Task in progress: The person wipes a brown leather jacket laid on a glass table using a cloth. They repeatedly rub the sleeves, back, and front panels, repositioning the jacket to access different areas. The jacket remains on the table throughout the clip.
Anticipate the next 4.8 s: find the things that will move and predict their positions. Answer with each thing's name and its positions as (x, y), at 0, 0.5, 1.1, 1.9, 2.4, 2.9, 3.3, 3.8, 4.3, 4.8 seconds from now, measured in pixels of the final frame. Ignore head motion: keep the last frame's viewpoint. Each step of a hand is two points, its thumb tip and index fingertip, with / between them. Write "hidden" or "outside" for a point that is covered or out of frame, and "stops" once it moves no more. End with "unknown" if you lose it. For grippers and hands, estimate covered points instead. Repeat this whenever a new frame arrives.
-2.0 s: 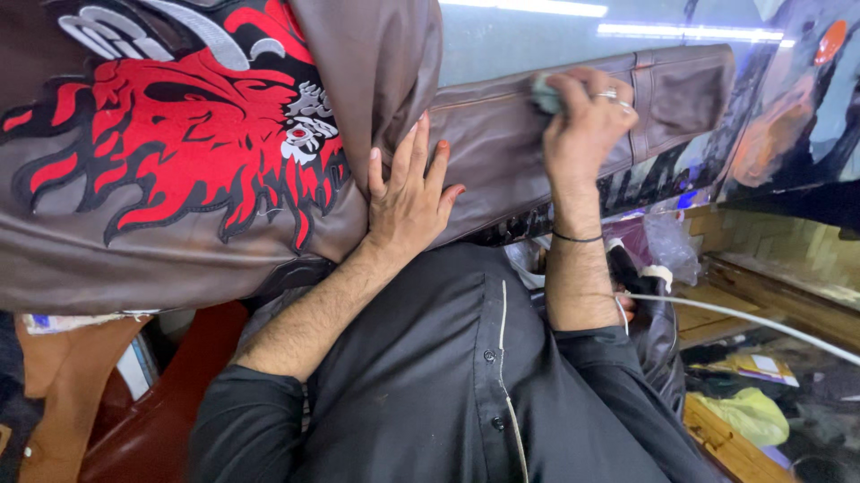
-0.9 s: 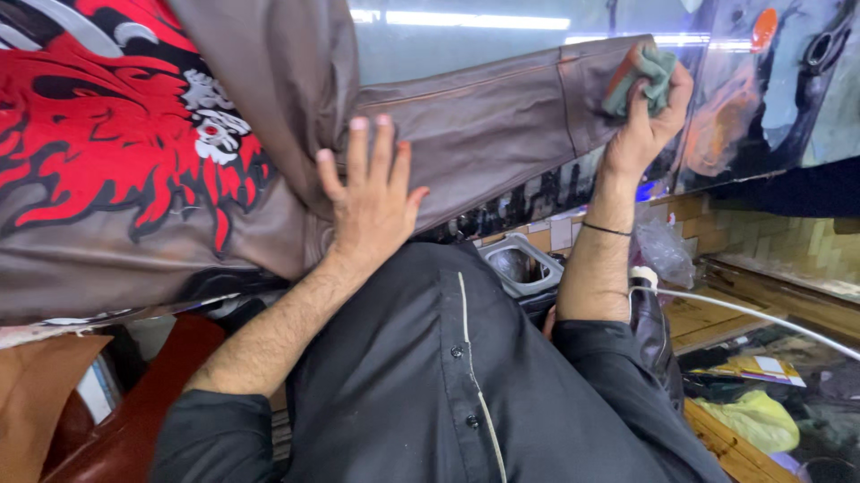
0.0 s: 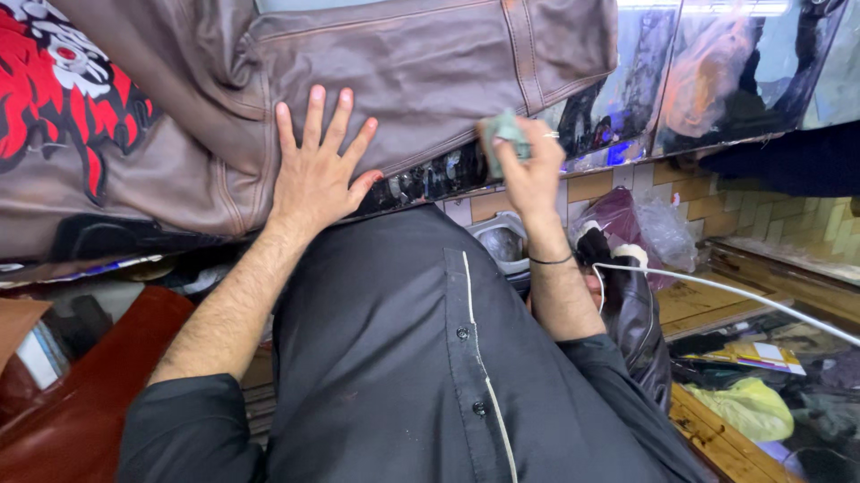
brown leather jacket: (195, 101) (195, 101) (195, 101) (220, 109) (256, 103) (270, 109) (269, 107) (269, 107) (264, 94) (254, 90)
green cloth with orange stain: (505, 141) (564, 116) (532, 131) (461, 152) (537, 135) (492, 136) (457, 137) (476, 126) (399, 154) (358, 162)
left hand: (379, 180)/(372, 121) (380, 179)/(375, 122) (380, 180)/(373, 126) (347, 193)/(360, 161) (356, 178)/(357, 141) (375, 181)/(375, 113) (369, 180)/(372, 109) (367, 175)/(368, 106) (331, 185)/(326, 125) (331, 180)/(351, 97)
right hand: (518, 133)/(525, 119) (555, 125)/(557, 106) (523, 134)/(504, 124) (486, 146)/(464, 138) (528, 132)/(531, 122) unknown

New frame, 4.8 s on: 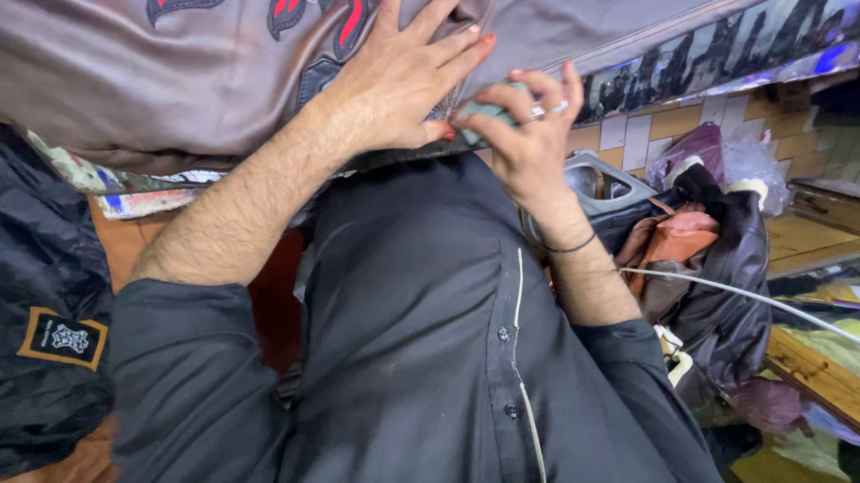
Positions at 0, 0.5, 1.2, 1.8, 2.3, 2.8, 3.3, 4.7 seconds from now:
green cloth with orange stain: (484, 117) (511, 99) (525, 96) (468, 128) (610, 63) (583, 40) (495, 96) hidden
left hand: (447, 135)/(485, 37) (445, 141)/(496, 31) (448, 146)/(472, 38) (443, 155)/(456, 42) (449, 140)/(464, 59) (472, 141)/(496, 23) (475, 139)/(494, 26) (471, 66)/(474, 5)
right hand: (497, 117)/(479, 114) (506, 109)/(487, 106) (540, 107)/(542, 80) (512, 118)/(483, 101) (614, 78)/(608, 61) (573, 58)/(593, 42) (521, 91)/(533, 61) unknown

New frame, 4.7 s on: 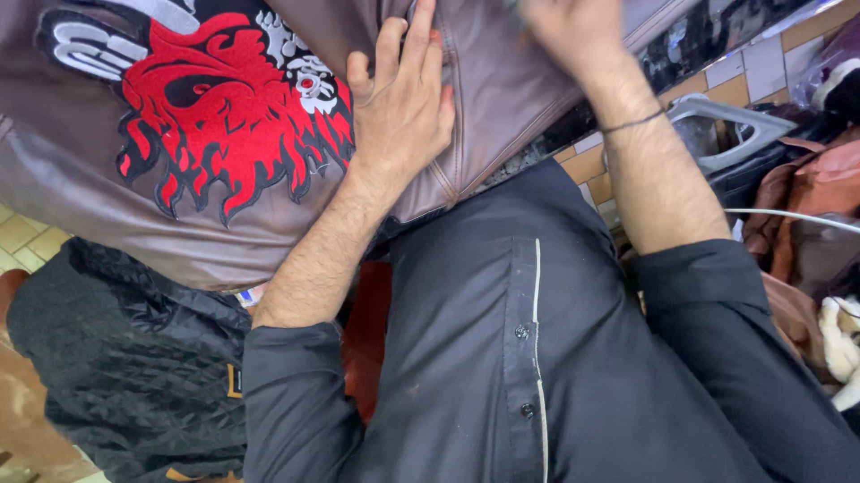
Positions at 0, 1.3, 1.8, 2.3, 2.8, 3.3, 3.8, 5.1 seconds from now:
green cloth with orange stain: hidden hidden outside outside (495, 2) outside (541, 73) (529, 110)
left hand: (447, 95)/(424, 43) (436, 100)/(420, 56) (493, 150)/(451, 53) (493, 146)/(456, 52) (503, 134)/(463, 61) (507, 130)/(444, 60) (505, 138)/(443, 66) (477, 158)/(445, 79)

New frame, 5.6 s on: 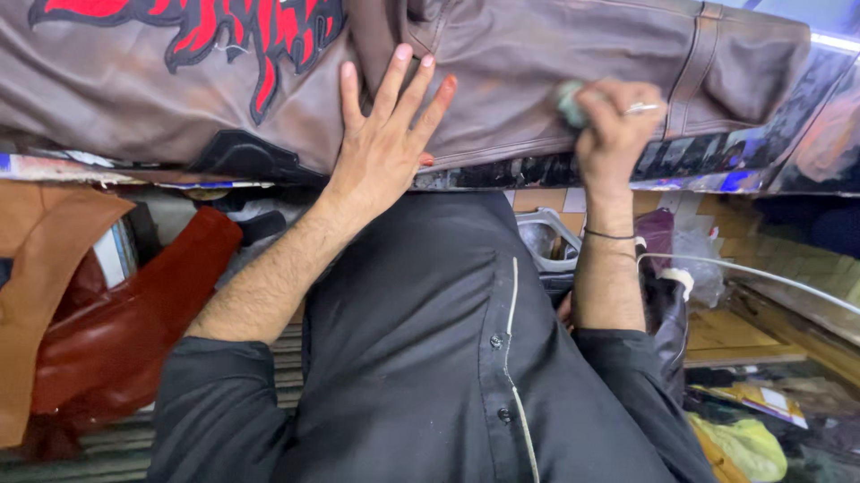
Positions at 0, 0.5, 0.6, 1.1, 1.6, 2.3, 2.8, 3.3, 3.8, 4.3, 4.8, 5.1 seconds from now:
brown leather jacket: (363, 60) (363, 60) (363, 60) (363, 60) (363, 60) (363, 60) (363, 60) (363, 60) (363, 60) (363, 60) (307, 20) (281, 9)
green cloth with orange stain: (572, 103) (518, 83) (572, 52) (525, 134) (574, 61) (657, 101) (625, 135) (686, 143) (618, 141) (600, 162) (768, 163) (746, 135)
left hand: (428, 158)/(451, 81) (437, 167)/(449, 80) (438, 162)/(447, 79) (413, 146)/(428, 64) (422, 150)/(426, 59) (529, 179)/(555, 86) (527, 178)/(553, 85) (525, 177)/(554, 83) (524, 180)/(553, 86) (493, 180)/(503, 127) (282, 185)/(193, 169) (154, 134)/(152, 113)
right hand: (564, 124)/(554, 115) (571, 85)/(559, 60) (584, 80)/(574, 51) (568, 134)/(556, 116) (590, 86)/(590, 51) (654, 115)/(683, 99) (629, 138)/(647, 123) (677, 142)/(679, 148) (622, 144)/(638, 133) (613, 165)/(624, 146) (781, 172)/(792, 133) (750, 135)/(783, 119)

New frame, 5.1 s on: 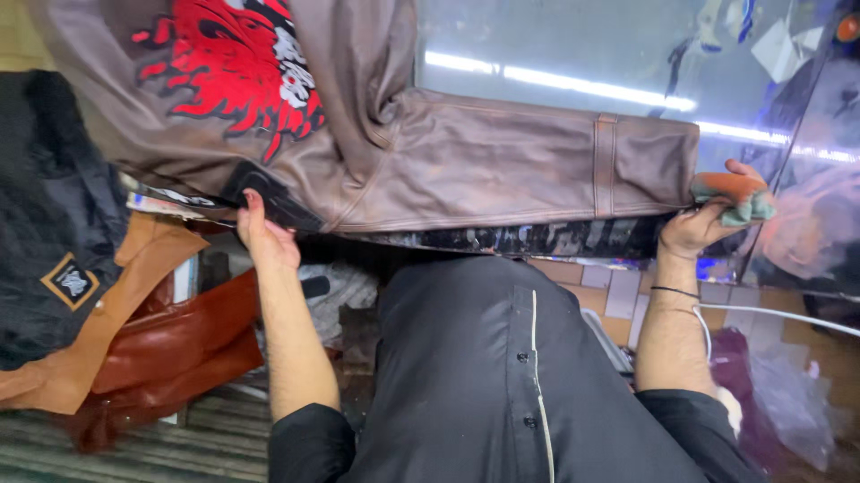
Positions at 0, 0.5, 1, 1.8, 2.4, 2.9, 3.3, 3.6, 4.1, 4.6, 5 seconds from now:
brown leather jacket: (349, 127) (191, 193) (308, 87) (345, 83) (347, 70) (366, 88) (422, 84) stops
green cloth with orange stain: (732, 196) (664, 165) (727, 214) (691, 185) (730, 248) (722, 240) (649, 214) (637, 199) (703, 195) (789, 179) (832, 134)
left hand: (250, 192)/(254, 183) (190, 140)/(198, 126) outside unknown
right hand: (733, 195)/(766, 180) (670, 171)/(700, 155) (721, 223)/(758, 226) (688, 184)/(707, 183) (722, 246)/(756, 236) (725, 240)/(742, 230) (644, 215)/(661, 204) (637, 212)/(643, 189) (690, 187)/(702, 181) (785, 182)/(811, 171) (830, 136)/(854, 126)

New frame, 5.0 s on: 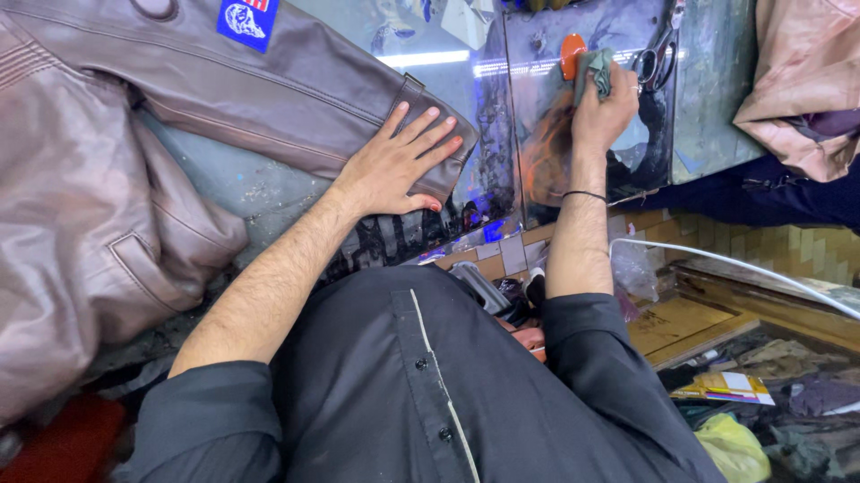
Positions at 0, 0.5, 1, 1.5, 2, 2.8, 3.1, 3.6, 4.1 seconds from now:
green cloth with orange stain: (593, 74) (609, 127) (618, 124) (563, 176) (569, 160) (540, 174) (461, 191) (422, 158) (420, 125)
left hand: (436, 212)/(458, 139) (439, 211)/(458, 138) (437, 209)/(456, 136) (436, 208)/(456, 135) (441, 206)/(467, 150) (332, 174)/(352, 121) (324, 157)/(333, 115) (346, 202)/(379, 151) (344, 199)/(381, 149)
right hand: (592, 75)/(605, 64) (613, 115)/(610, 108) (611, 130)/(622, 119) (575, 175)/(562, 162) (579, 171)/(575, 153) (544, 185)/(552, 167) (459, 188)/(469, 179) (420, 152)/(429, 150) (418, 126)/(430, 123)

